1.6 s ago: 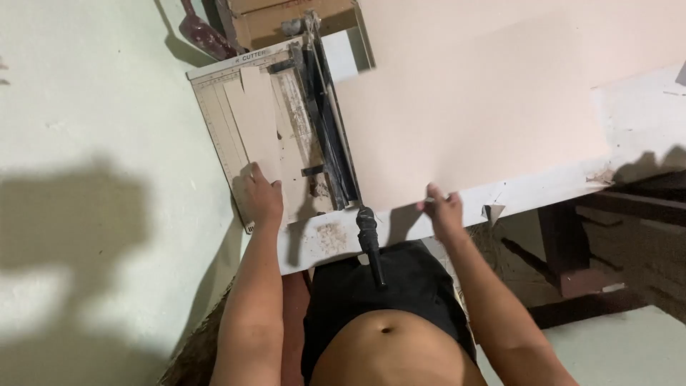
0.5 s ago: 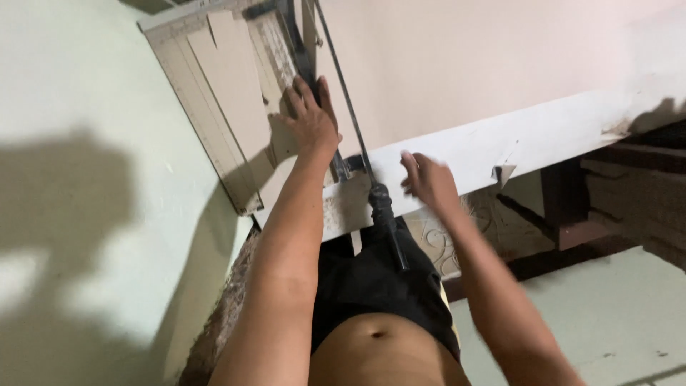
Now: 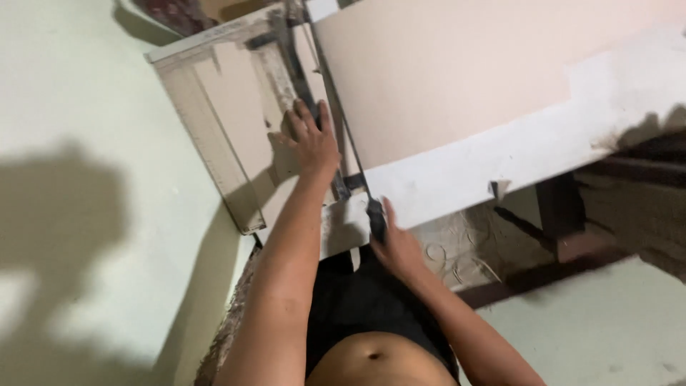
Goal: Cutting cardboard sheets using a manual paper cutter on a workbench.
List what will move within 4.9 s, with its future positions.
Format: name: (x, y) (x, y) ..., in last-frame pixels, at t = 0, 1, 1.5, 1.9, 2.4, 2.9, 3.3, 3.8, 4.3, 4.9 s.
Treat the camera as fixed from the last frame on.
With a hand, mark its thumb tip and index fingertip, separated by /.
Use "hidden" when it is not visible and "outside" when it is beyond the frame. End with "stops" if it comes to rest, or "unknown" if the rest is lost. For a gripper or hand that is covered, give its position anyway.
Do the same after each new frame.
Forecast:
beige cardboard sheet: (439, 70) (458, 72) (433, 69) (433, 69) (433, 69) (440, 96) (434, 78) (428, 75) (428, 75) (421, 90)
left hand: (337, 157)/(321, 104) (348, 163)/(325, 108) (340, 163)/(323, 109) (357, 149)/(356, 146) (294, 190)/(296, 192) (298, 181)/(298, 163) (345, 163)/(322, 113) (336, 162)/(321, 110) (348, 185)/(345, 183) (286, 159)/(237, 135)
right hand: (373, 241)/(388, 199) (407, 154)/(407, 157) (375, 222)/(378, 190) (390, 193)/(387, 175) (364, 157)/(357, 159) (429, 166)/(435, 168) (409, 155)/(407, 162) (368, 228)/(375, 194) (408, 187)/(414, 180) (408, 166)/(410, 171)

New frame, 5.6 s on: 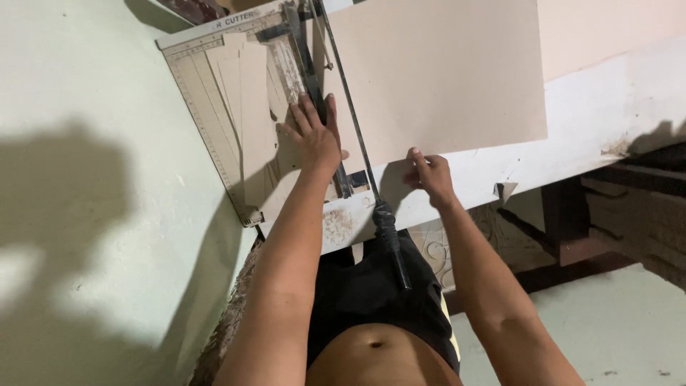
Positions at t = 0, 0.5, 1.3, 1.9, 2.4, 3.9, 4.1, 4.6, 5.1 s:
beige cardboard sheet: (434, 75) (424, 78) (428, 97) (407, 71) (407, 71) (407, 71) (407, 71) (415, 73) (391, 84)
left hand: (346, 155)/(328, 99) (344, 155)/(328, 99) (293, 177)/(307, 166) (344, 156)/(327, 104) (344, 154)/(334, 106) (343, 156)/(327, 103) (344, 150)/(333, 104) (315, 188)/(314, 191) (351, 160)/(332, 105)
right hand: (410, 152)/(405, 168) (371, 221)/(379, 189) (434, 156)/(438, 161) (391, 189)/(397, 176) (369, 235)/(388, 198) (368, 216)/(378, 193) (370, 224)/(388, 198) (441, 143)/(440, 148) (408, 153)/(402, 168)

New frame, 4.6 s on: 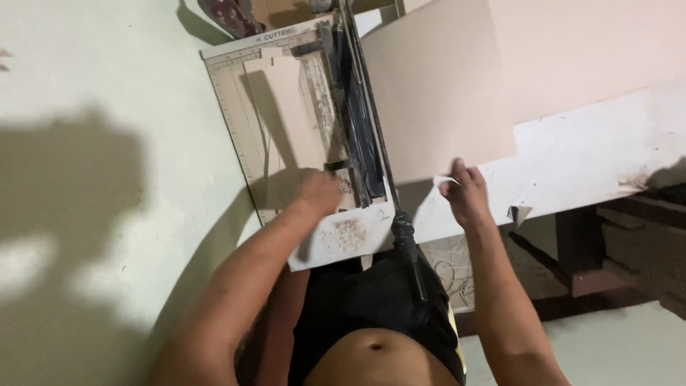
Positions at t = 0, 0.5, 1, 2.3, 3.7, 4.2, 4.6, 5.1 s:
paper cutter blade arm with black handle: (403, 227) (403, 227) (390, 216) (400, 229) stops
beige cardboard sheet: (437, 94) (414, 102) (421, 102) (426, 115) (411, 101) (399, 103) stops
left hand: (333, 196)/(332, 199) (370, 171)/(356, 118) (364, 170)/(355, 118) (329, 183)/(334, 170) (375, 195)/(371, 203) (360, 169)/(358, 132) (368, 170)/(359, 118) (373, 166)/(372, 125)
right hand: (457, 161)/(456, 166) (425, 169)/(417, 182) (386, 233)/(398, 207) (454, 176)/(454, 184) (440, 180)/(463, 147) (438, 169)/(442, 144) (418, 211)/(438, 176) (386, 255)/(408, 209)

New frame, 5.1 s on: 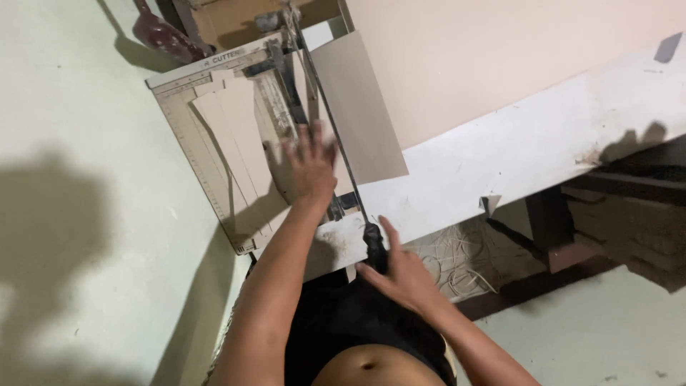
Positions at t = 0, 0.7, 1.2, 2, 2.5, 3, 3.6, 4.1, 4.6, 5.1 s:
beige cardboard sheet: (359, 109) (352, 131) (350, 117) (350, 117) (348, 113) (350, 114) (346, 133) (338, 119) (350, 123) (350, 123)
left hand: (341, 175)/(335, 135) (312, 182)/(315, 162) (338, 179)/(318, 130) (358, 180)/(363, 183) (277, 213)/(283, 208) (289, 219)/(290, 206) (316, 202)/(318, 186) (338, 180)/(319, 134) (338, 182)/(320, 133) (336, 178)/(326, 136)
right hand: (362, 265)/(379, 214) (396, 186)/(397, 161) (385, 186)/(390, 164) (378, 216)/(374, 199) (363, 162)/(364, 153) (366, 175)/(391, 166) (375, 184)/(378, 164) (369, 174)/(369, 154) (367, 248)/(373, 211) (367, 258)/(377, 213)

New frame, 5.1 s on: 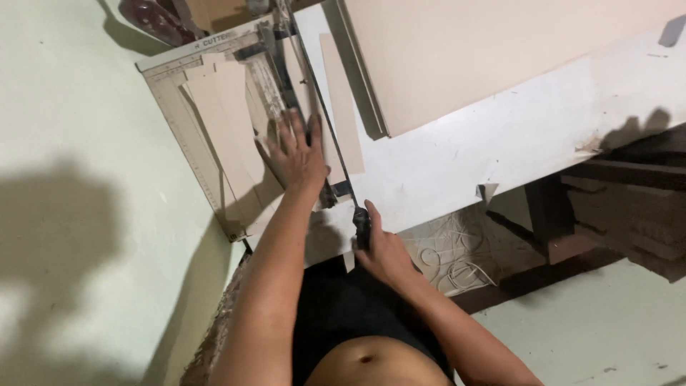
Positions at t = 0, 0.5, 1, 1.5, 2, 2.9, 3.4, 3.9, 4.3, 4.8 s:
beige cardboard sheet: (343, 104) (340, 92) (336, 90) (336, 88) (316, 112) (318, 111) (318, 111) (296, 125) hidden hidden
bunch of beige cardboard strips: (228, 129) (228, 129) (228, 129) (228, 129) (228, 129) (228, 129) (228, 129) (228, 129) (228, 129) (236, 142)
left hand: (326, 164)/(315, 121) (295, 207)/(298, 211) (281, 191)/(288, 179) (296, 187)/(297, 174) (309, 164)/(306, 148) (324, 161)/(307, 115) (328, 153)/(307, 111) (324, 201)/(323, 201) (311, 220)/(316, 209) (184, 97)/(168, 95)
right hand: (356, 245)/(367, 200) (350, 157)/(372, 142) (348, 154)/(366, 138) (355, 142)/(362, 121) (349, 165)/(341, 145) (343, 243)/(367, 191) (349, 253)/(375, 203) (350, 252)/(361, 207) (350, 259)/(358, 211) (352, 250)/(356, 205)

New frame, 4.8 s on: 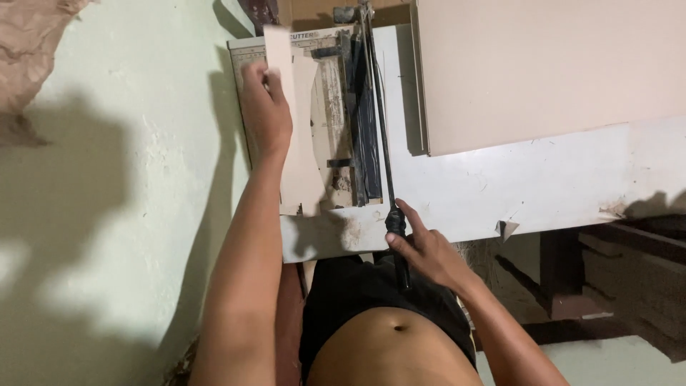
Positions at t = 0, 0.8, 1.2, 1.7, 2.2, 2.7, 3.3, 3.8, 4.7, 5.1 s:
beige cardboard sheet: (552, 66) (552, 66) (552, 66) (552, 66) (552, 66) (574, 73) (559, 95) (545, 110) (521, 108) (509, 115)
bunch of beige cardboard strips: (292, 129) (293, 123) (285, 122) (286, 124) (288, 115) (287, 116) (276, 113) (278, 119) (285, 110) (285, 110)
left hand: (280, 77)/(267, 73) (310, 146)/(265, 122) (306, 145)/(266, 130) (290, 150)/(260, 137) (305, 156)/(273, 134) (310, 151)/(279, 136) (300, 118)/(264, 111) (299, 174)/(269, 161) (376, 163)/(370, 117) (370, 164)/(364, 115)
right hand: (390, 238)/(397, 202) (389, 121)/(383, 132) (390, 124)/(383, 130) (443, 193)/(434, 196) (498, 143)/(501, 155) (496, 127)/(497, 142) (491, 164)/(494, 174) (481, 183)/(486, 194) (434, 173)/(430, 176) (430, 173)/(427, 182)

